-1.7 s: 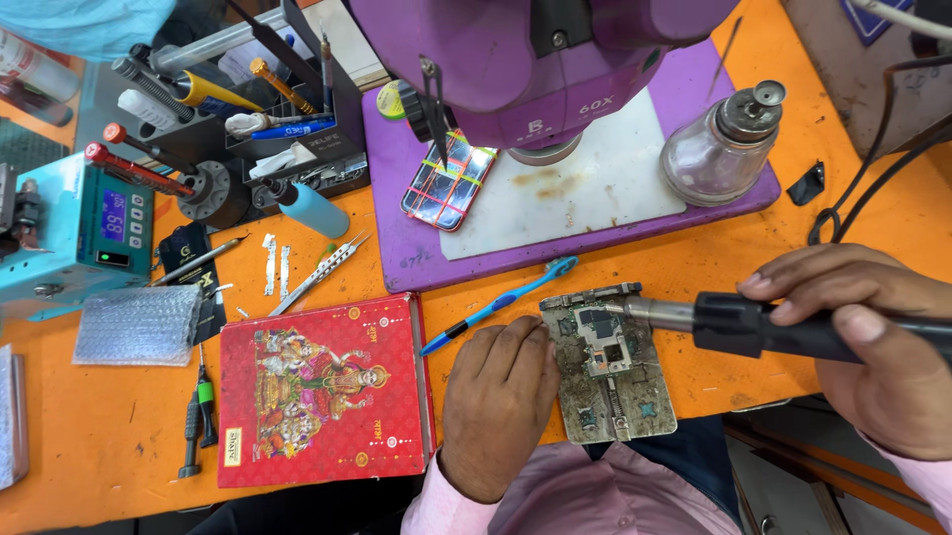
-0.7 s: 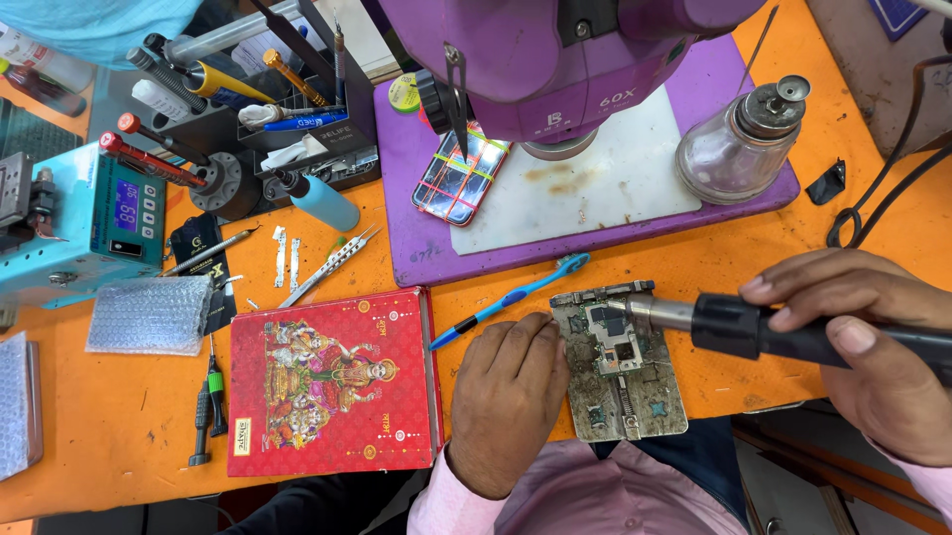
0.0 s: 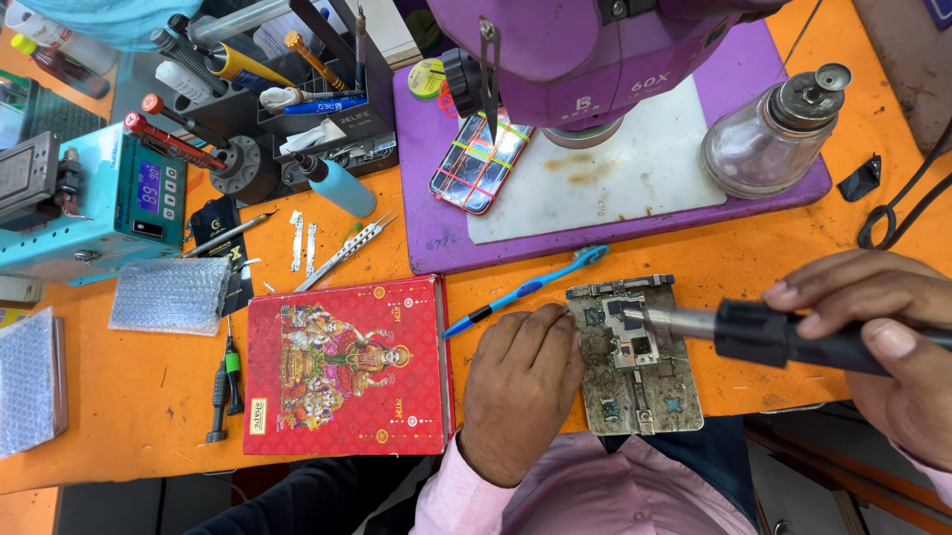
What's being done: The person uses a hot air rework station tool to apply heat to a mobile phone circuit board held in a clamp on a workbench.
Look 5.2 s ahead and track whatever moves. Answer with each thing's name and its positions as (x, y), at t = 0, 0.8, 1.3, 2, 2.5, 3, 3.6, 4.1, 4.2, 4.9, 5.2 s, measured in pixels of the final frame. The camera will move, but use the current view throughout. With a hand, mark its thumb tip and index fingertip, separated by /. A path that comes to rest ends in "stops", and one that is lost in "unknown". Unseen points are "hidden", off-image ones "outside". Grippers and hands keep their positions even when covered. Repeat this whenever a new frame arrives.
black hot air gun with metal nozzle: (802, 339) (827, 357) (832, 354) (835, 354) (816, 339) (803, 335) (812, 352) (820, 332) (830, 348) (823, 328) (837, 350)
right hand: (874, 328)/(816, 342) (897, 314)/(837, 336) (911, 304)/(844, 333) (917, 305)/(848, 334) (896, 315)/(836, 329) (876, 319)/(818, 335) (880, 314)/(819, 336) (902, 299)/(840, 323) (911, 299)/(847, 325) stops

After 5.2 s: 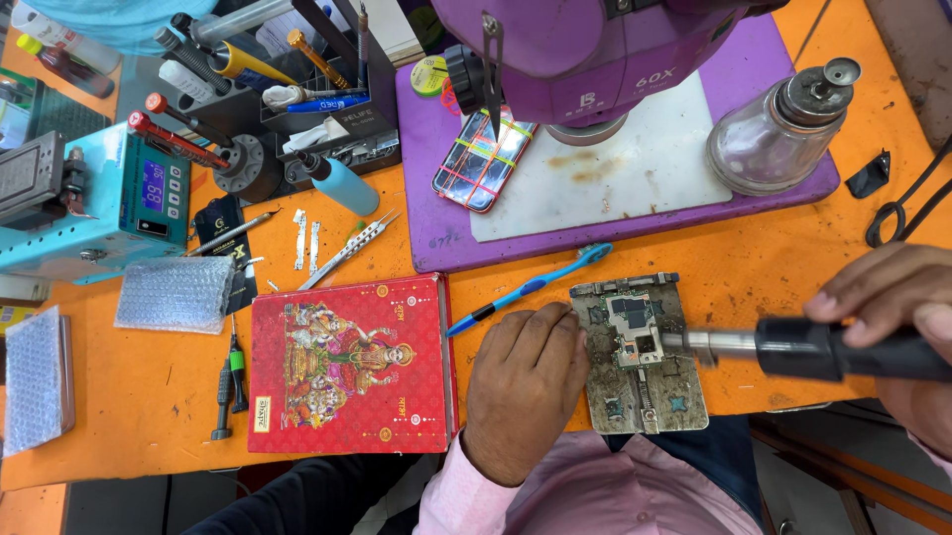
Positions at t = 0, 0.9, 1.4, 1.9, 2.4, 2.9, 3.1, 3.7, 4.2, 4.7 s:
black hot air gun with metal nozzle: (848, 351) (831, 330) (831, 336) (823, 352) (817, 357) (810, 353) (796, 332) (812, 356) (814, 352) (824, 358)
right hand: (929, 298)/(859, 329) (911, 318)/(847, 339) (906, 322)/(846, 335) (888, 325)/(831, 341) (884, 325)/(823, 342) (872, 324)/(815, 337) (871, 328)/(815, 342) (867, 317)/(818, 334) (876, 308)/(825, 327) (891, 311)/(838, 333)

